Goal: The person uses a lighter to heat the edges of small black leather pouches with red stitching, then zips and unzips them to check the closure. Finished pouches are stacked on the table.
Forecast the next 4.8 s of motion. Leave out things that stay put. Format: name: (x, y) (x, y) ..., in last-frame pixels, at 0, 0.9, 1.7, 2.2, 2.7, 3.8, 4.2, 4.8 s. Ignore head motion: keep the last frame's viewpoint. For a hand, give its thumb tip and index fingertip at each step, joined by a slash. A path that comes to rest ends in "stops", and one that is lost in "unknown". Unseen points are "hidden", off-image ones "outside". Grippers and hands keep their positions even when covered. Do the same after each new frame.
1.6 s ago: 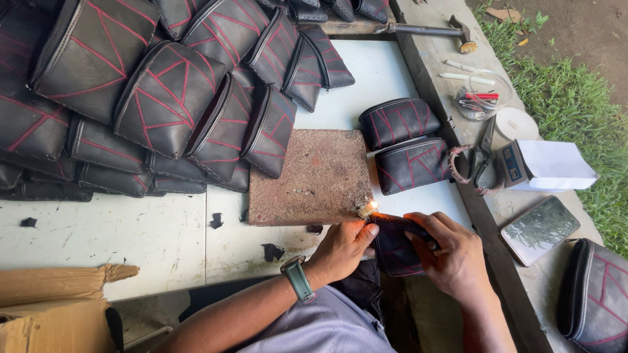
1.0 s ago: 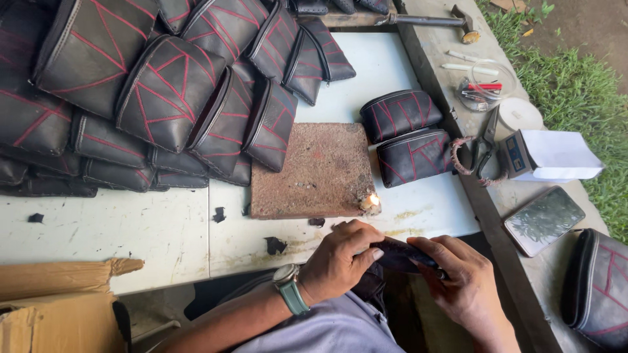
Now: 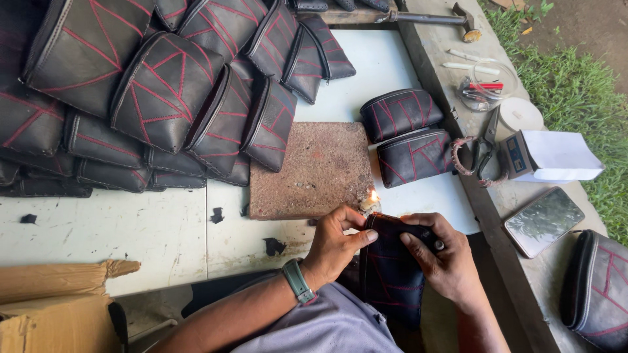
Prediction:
black leather pouch with red stitching: (394, 267) (393, 276) (363, 205) (358, 250) (374, 230) (370, 238) (374, 239) (380, 300)
small dark metal-tipped hand tool: (438, 244) (443, 259) (452, 259) (471, 265) (464, 258) (461, 248) (435, 273) (443, 270)
left hand: (375, 235)/(364, 224) (380, 257)/(378, 218) (304, 195)/(305, 181) (313, 234)/(301, 181) (296, 202)/(340, 173) (313, 207)/(321, 174) (318, 229)/(303, 238) (407, 260)/(396, 257)
right hand: (403, 238)/(407, 223) (409, 257)/(410, 235) (418, 253)/(414, 234) (441, 260)/(430, 217) (432, 251)/(430, 226) (443, 234)/(434, 239) (446, 250)/(427, 259) (424, 299)/(404, 279)

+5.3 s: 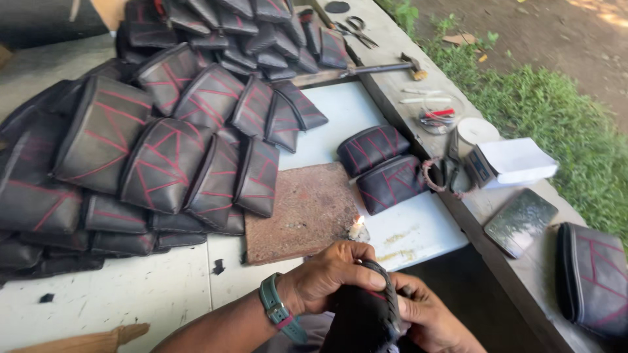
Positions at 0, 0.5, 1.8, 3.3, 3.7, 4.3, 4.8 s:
black leather pouch with red stitching: (365, 312) (369, 315) (379, 285) (364, 285) (359, 283) (368, 293) (362, 279)
small dark metal-tipped hand tool: (407, 283) (401, 288) (429, 277) (411, 270) (401, 277) (395, 261) (400, 261)
left hand: (376, 278)/(374, 273) (367, 306)/(356, 296) (361, 274)/(363, 266) (357, 303)/(360, 302) (360, 304)/(365, 306) (355, 293)/(359, 290) (357, 298)/(364, 297)
right hand: (397, 293)/(383, 288) (390, 304)/(391, 301) (393, 272)/(408, 273) (386, 299)/(371, 268) (377, 293)/(373, 283) (378, 277)/(372, 265) (373, 276)/(366, 268)

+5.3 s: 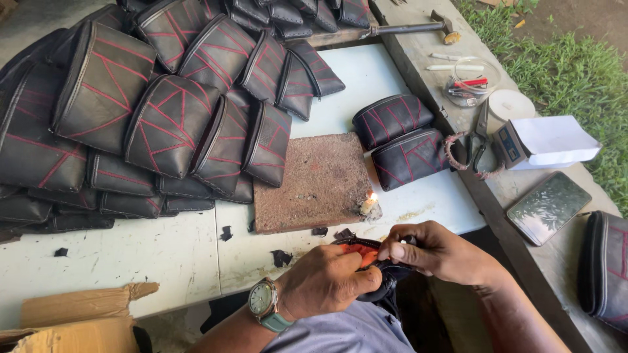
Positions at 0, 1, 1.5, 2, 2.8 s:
black leather pouch with red stitching: (373, 265) (372, 263) (393, 253) (399, 232) (394, 224)
small dark metal-tipped hand tool: (408, 240) (406, 239) (430, 210) (438, 202) (430, 194)
left hand: (367, 280)/(368, 278) (360, 272)/(361, 272) (371, 237)/(376, 232) (374, 218)/(373, 214) (371, 212)/(369, 210)
right hand: (390, 258)/(383, 257) (383, 266)/(383, 258) (402, 231)/(396, 213) (416, 215)/(421, 205) (406, 204)/(415, 197)

